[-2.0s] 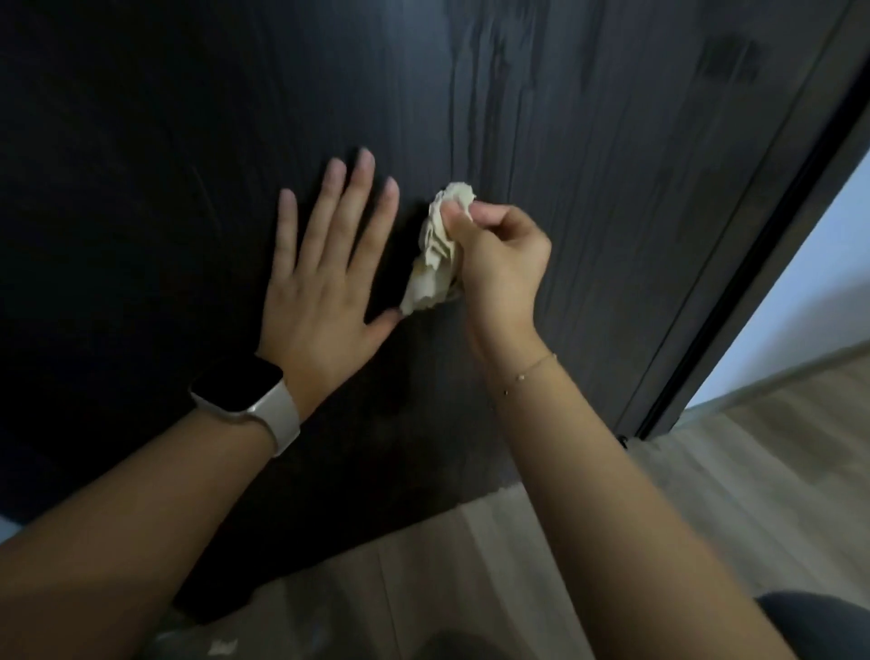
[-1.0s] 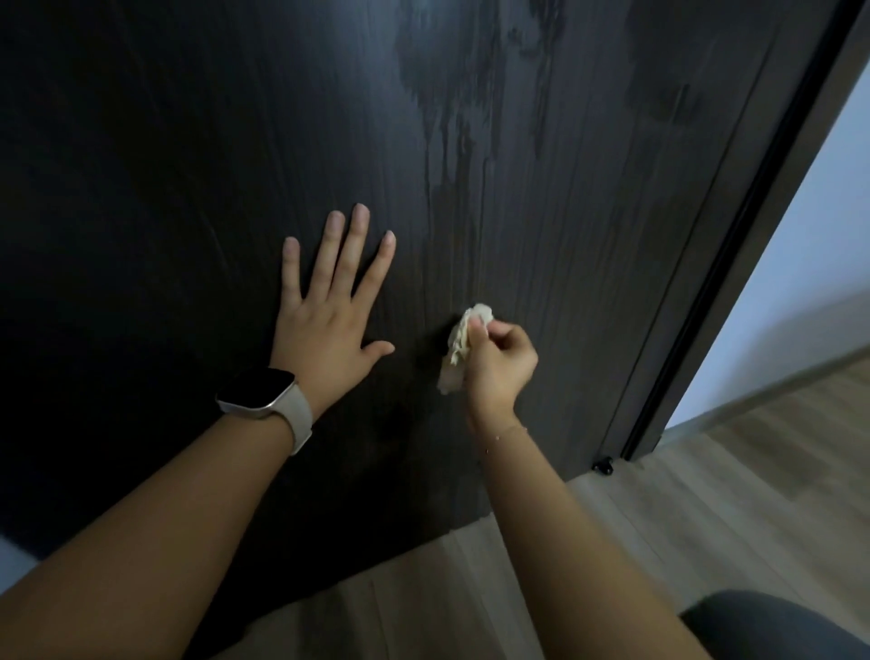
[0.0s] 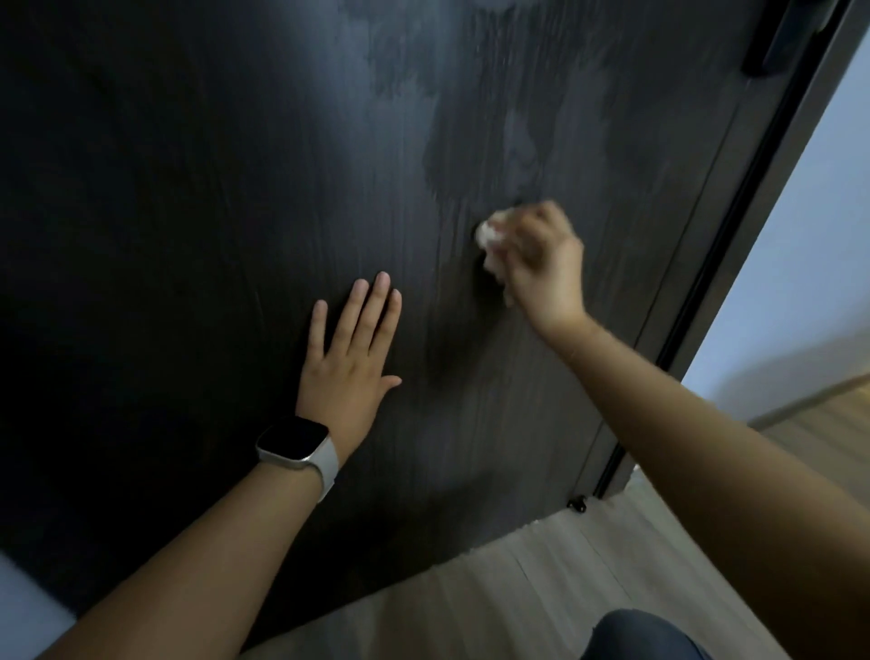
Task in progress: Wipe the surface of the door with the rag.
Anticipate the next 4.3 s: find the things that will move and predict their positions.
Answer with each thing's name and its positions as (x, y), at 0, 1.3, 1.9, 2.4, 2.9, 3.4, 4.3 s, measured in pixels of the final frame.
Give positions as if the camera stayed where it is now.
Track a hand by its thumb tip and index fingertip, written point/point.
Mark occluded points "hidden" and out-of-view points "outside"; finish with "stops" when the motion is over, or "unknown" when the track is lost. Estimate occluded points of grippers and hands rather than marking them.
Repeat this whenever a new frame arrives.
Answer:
crumpled white rag: (495, 242) (413, 269) (412, 412) (524, 316) (579, 168) (513, 395) (495, 417)
left hand: (392, 374)/(388, 286) (354, 367)/(335, 239) (358, 362)/(338, 241) (422, 365)/(443, 260) (490, 320)/(496, 196) (490, 322)/(501, 196) (455, 410)/(472, 333)
right hand: (492, 238)/(490, 236) (419, 283)/(402, 278) (417, 430)/(396, 421) (525, 330)/(515, 325) (586, 165)/(579, 154) (524, 409)/(503, 408) (496, 436)/(484, 423)

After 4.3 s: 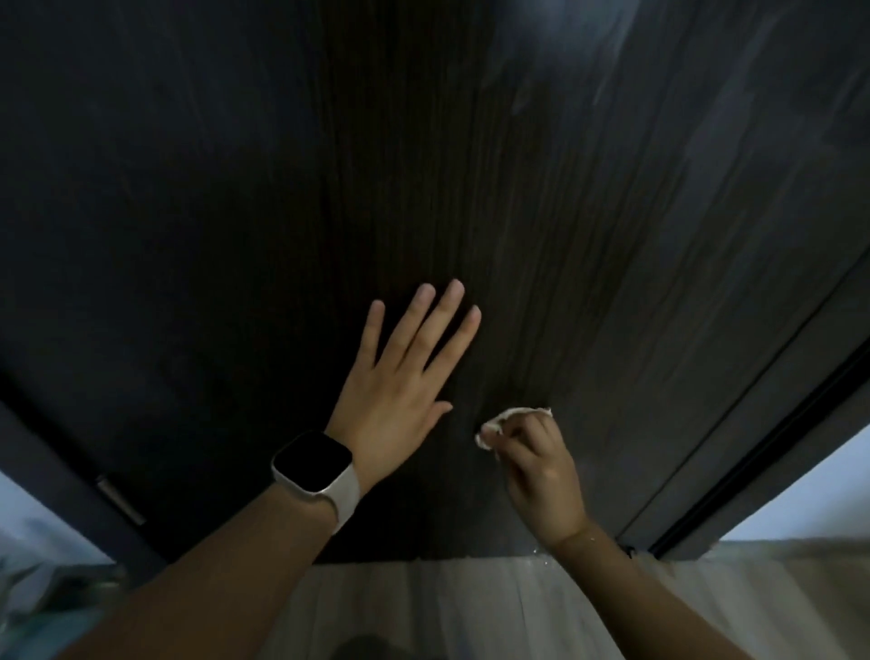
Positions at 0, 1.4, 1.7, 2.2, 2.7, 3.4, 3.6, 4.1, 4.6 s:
crumpled white rag: (506, 423) (516, 454) (511, 530) (470, 563) (537, 568) (494, 567) (553, 562) (488, 559) (611, 542)
left hand: (439, 400)/(466, 300) (435, 432)/(486, 395) (385, 478)/(433, 436) (382, 472)/(432, 441) (392, 470)/(433, 444) (400, 475)/(432, 443) stops
right hand: (501, 448)/(487, 427) (507, 461)/(504, 448) (510, 551)/(499, 534) (475, 561)/(482, 554) (551, 561)/(552, 549) (510, 564)/(507, 557) (576, 560)/(574, 554) (502, 560)/(502, 553) (626, 547)/(629, 540)

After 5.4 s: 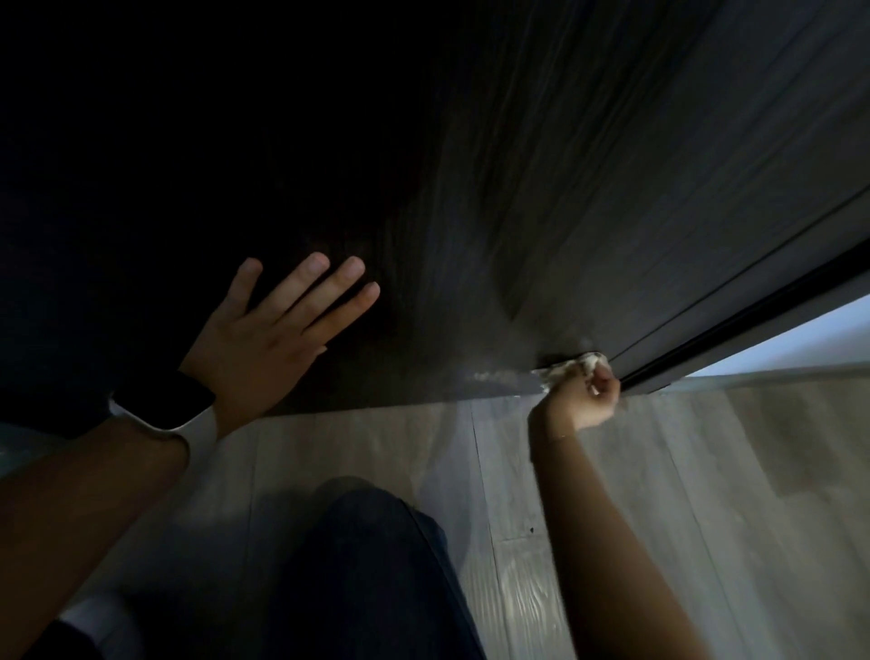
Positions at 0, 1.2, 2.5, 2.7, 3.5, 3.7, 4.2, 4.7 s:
crumpled white rag: (571, 370) (605, 326) (431, 353) (436, 299) (562, 356) (479, 373) (592, 360) (354, 399)
left hand: (322, 323)/(359, 279) (327, 330)/(368, 279) (274, 312)/(305, 260) (269, 321)/(274, 250) (264, 326)/(274, 247) (264, 321)/(270, 244) (265, 325)/(267, 245) (191, 358)/(197, 296)
right hand: (578, 371)/(585, 366) (614, 331)/(621, 329) (427, 369)/(419, 344) (447, 303)/(444, 277) (574, 356)/(589, 350) (493, 367)/(498, 363) (611, 360)/(631, 355) (363, 393)/(365, 381)

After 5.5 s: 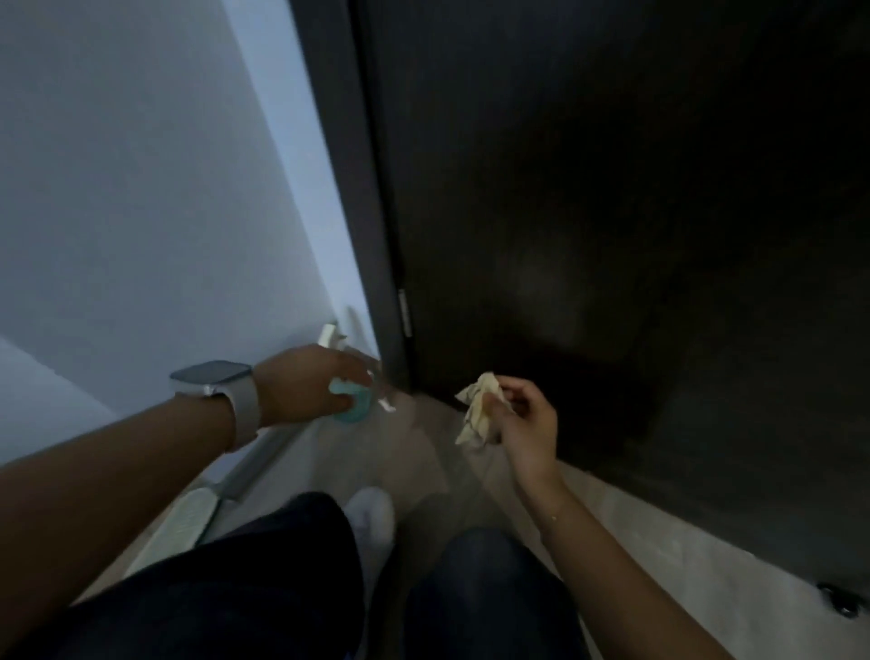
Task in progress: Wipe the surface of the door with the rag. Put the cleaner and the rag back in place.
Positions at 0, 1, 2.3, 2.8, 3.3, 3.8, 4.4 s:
crumpled white rag: (480, 410) (378, 405) hidden hidden hidden hidden hidden
left hand: (362, 397)/(368, 379) (347, 359)/(337, 355) unknown
right hand: (487, 395)/(490, 384) (382, 390)/(384, 379) unknown

